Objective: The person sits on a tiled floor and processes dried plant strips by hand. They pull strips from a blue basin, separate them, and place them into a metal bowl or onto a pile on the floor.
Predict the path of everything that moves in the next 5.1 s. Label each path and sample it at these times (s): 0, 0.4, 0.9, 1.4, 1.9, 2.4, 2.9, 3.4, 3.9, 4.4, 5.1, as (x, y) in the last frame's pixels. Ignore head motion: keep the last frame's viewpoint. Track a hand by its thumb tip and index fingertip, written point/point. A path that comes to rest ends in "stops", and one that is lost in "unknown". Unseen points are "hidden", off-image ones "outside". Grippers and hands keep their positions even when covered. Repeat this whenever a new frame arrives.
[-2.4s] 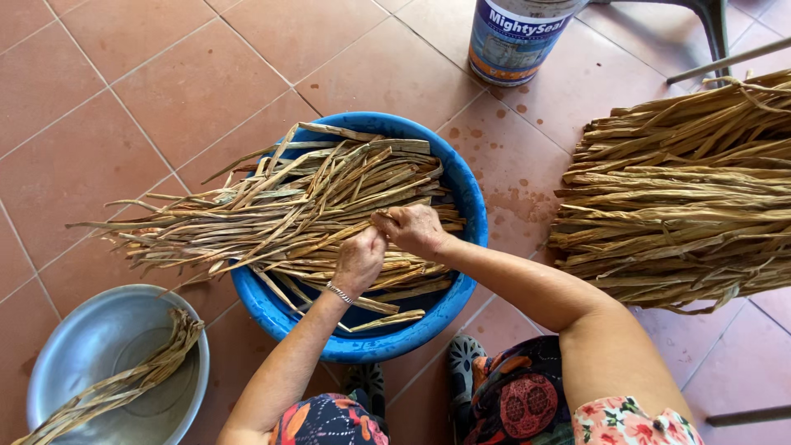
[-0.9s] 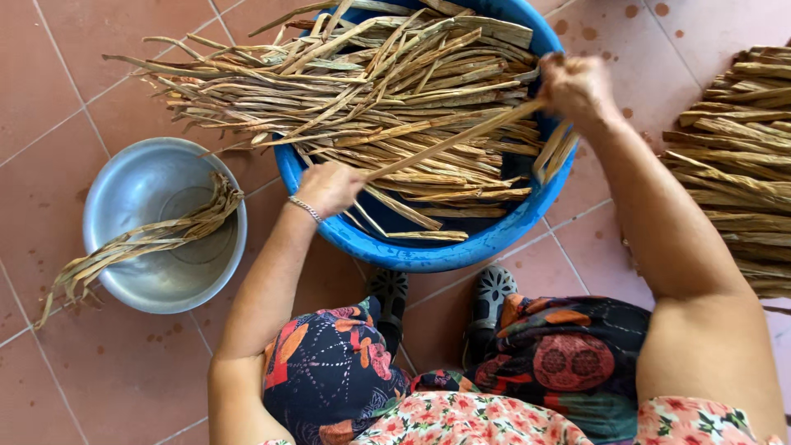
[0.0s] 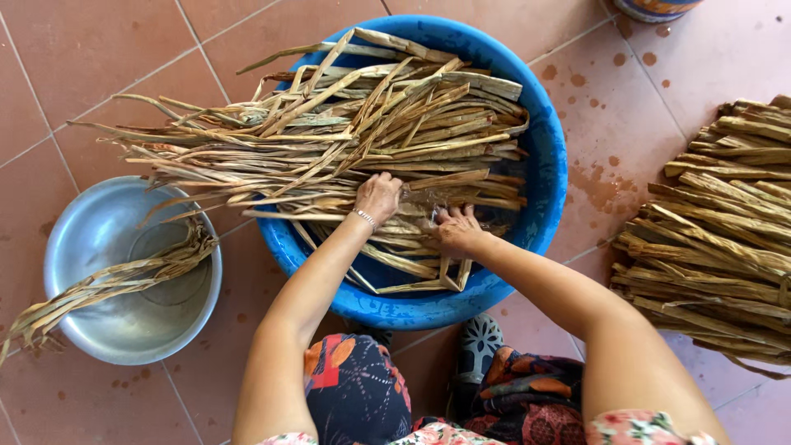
bunch of dried plant strips: (451, 241) (477, 224) (438, 210) (473, 135) (520, 161) (564, 179) (679, 228) (615, 202) (508, 197) (492, 183) (523, 136)
left hand: (396, 190)/(398, 186) (419, 196)/(419, 193) (443, 144)/(446, 144) (460, 133)/(458, 145) (466, 209)/(460, 218) (417, 244)/(412, 246) (406, 173)/(403, 166) (405, 184)/(404, 186) (443, 175)/(445, 174) (476, 71)/(472, 73) (463, 183)/(457, 198)
right hand: (426, 242)/(421, 223) (493, 139)/(478, 143) (445, 123)/(429, 129) (503, 43)/(489, 54) (652, 54)/(636, 54) (738, 100)/(719, 103) (766, 60)/(759, 72) (702, 43)/(706, 54) (511, 81)/(504, 87) (482, 42)/(469, 51) (670, 26)/(651, 29)

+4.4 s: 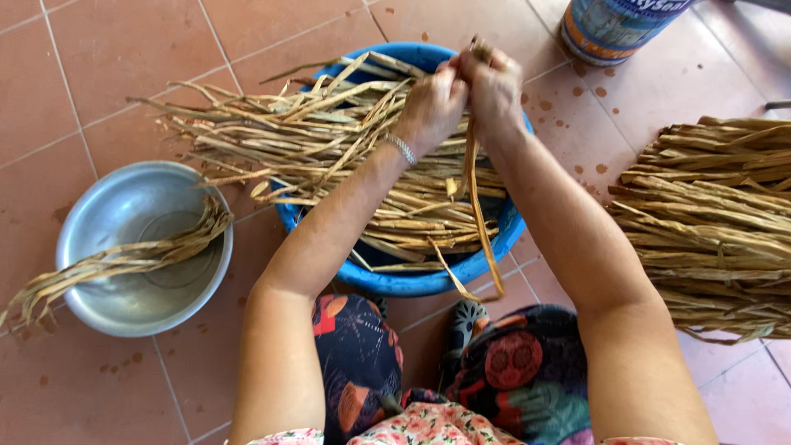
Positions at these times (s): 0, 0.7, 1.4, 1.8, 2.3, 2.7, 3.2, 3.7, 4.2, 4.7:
bunch of dried plant strips: (473, 179) (500, 144) (534, 181) (492, 200) (461, 168) (457, 204) (425, 240) (444, 211) (433, 207) (442, 191)
left hand: (460, 82)/(457, 85) (448, 180)/(443, 195) (364, 162)/(373, 168) (400, 133)/(395, 127) (405, 182)/(405, 182) (382, 204)/(398, 179) (372, 234)/(380, 222) (430, 178)/(421, 150) (423, 164)/(433, 175) (447, 158)/(444, 164)
right hand: (464, 56)/(454, 64) (618, 58)/(603, 60) (670, 69)/(652, 77) (541, 88)/(546, 91) (522, 76)/(508, 76) (466, 134)/(471, 133) (433, 194)/(441, 188) (438, 163)/(442, 153) (440, 138)/(424, 143) (469, 110)/(462, 117)

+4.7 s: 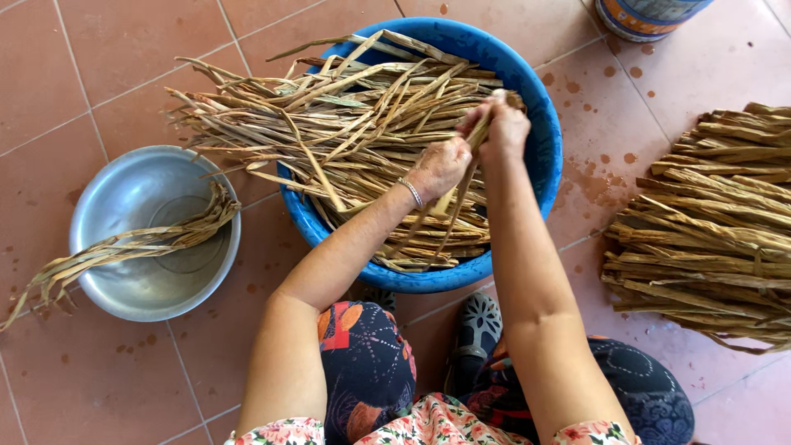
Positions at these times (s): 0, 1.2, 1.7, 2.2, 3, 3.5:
bunch of dried plant strips: (463, 179) (549, 182) (548, 205) (558, 173) (514, 90) (504, 156)
left hand: (470, 144)/(466, 150) (479, 226)/(470, 230) (428, 242)/(421, 244) (410, 205)/(409, 208) (481, 129)/(482, 132) (417, 185)/(415, 165)
right hand: (496, 92)/(488, 100) (721, 119)/(722, 118) (770, 148)/(771, 148) (772, 146)/(773, 145) outside (678, 55)/(675, 46)

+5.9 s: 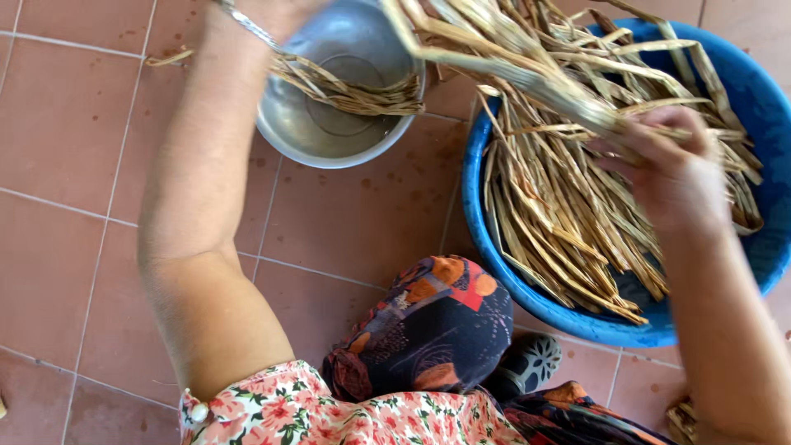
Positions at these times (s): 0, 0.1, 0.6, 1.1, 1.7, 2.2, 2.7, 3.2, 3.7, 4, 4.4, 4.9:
bunch of dried plant strips: (507, 59) (451, 41) (304, 84) (300, 103) (278, 81) stops
bunch of dried plant strips: hidden hidden hidden hidden (525, 196) (515, 226) (602, 162) (667, 232) (750, 234) (735, 255) (706, 292) (692, 288)
right hand: (637, 127)/(645, 128) (564, 111)/(574, 103) (493, 146)/(487, 144) (509, 266)/(511, 229) (558, 233)/(556, 222) (530, 245)/(537, 226) (685, 238)/(630, 242) (711, 228)/(699, 220) outside outside outside outside

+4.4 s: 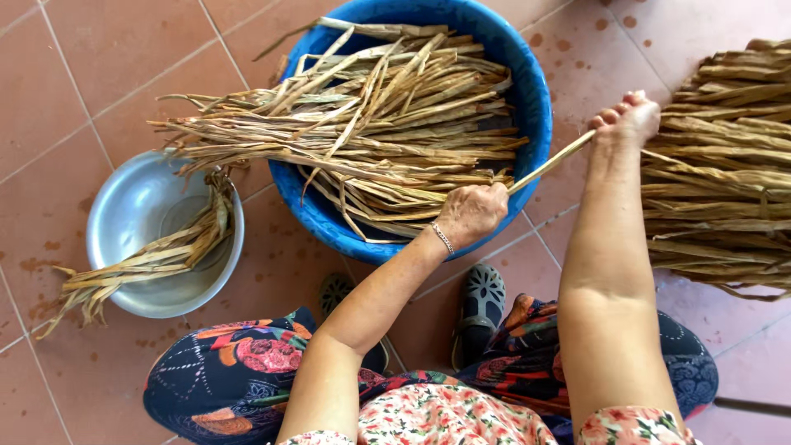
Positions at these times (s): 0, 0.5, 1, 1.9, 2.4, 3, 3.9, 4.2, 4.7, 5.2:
bunch of dried plant strips: (525, 180) (517, 184) (530, 165) (451, 218) (447, 213) (498, 191) (476, 221) (477, 220) (479, 194) (502, 170)
left hand: (504, 196)/(496, 203) (469, 210)/(463, 219) (397, 215)/(392, 217) (446, 151)/(447, 150) (464, 148)/(456, 153) (478, 231)/(467, 238) (459, 184)/(458, 172) (461, 142)/(460, 142) (485, 125)/(483, 132) (483, 190)/(474, 199)
right hand: (618, 90)/(610, 97) (657, 92)/(656, 92) (740, 60)/(737, 77) (459, 126)/(446, 126) (476, 119)/(462, 128) (601, 113)/(595, 118) (536, 116)/(527, 127) (505, 125)/(496, 127) (514, 82)/(504, 89) (613, 84)/(604, 86)

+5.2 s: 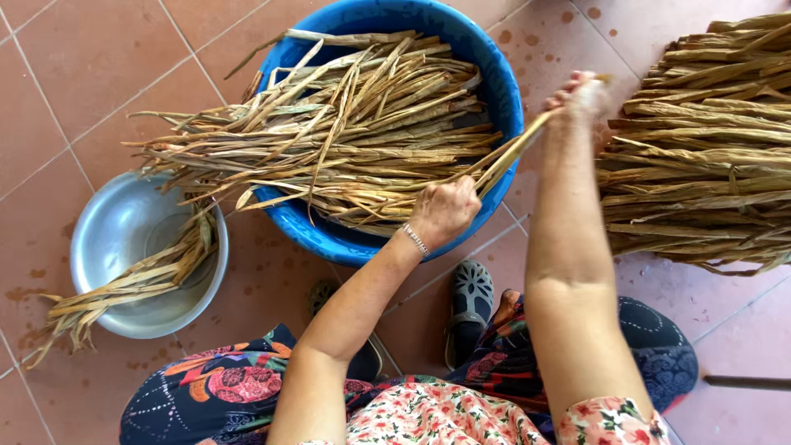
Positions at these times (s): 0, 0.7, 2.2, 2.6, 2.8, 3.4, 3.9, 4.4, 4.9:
bunch of dried plant strips: (494, 167) (484, 189) (501, 151) (498, 173) (501, 179) (491, 183) (449, 211) (464, 198) (448, 182)
left hand: (472, 189)/(464, 199) (359, 209)/(361, 193) (484, 153)/(479, 151) (471, 194)/(461, 200) (462, 210)/(453, 216) (370, 211)/(371, 208) (403, 178)/(408, 169) (389, 144)/(391, 153) (429, 144)/(432, 144)
right hand: (608, 75)/(598, 77) (606, 97)/(606, 104) (604, 75)/(585, 83) (663, 83)/(648, 87) (670, 90)/(663, 93) (675, 79)/(663, 87) (452, 155)/(456, 155) (470, 132)/(470, 133) (445, 109)/(439, 112)

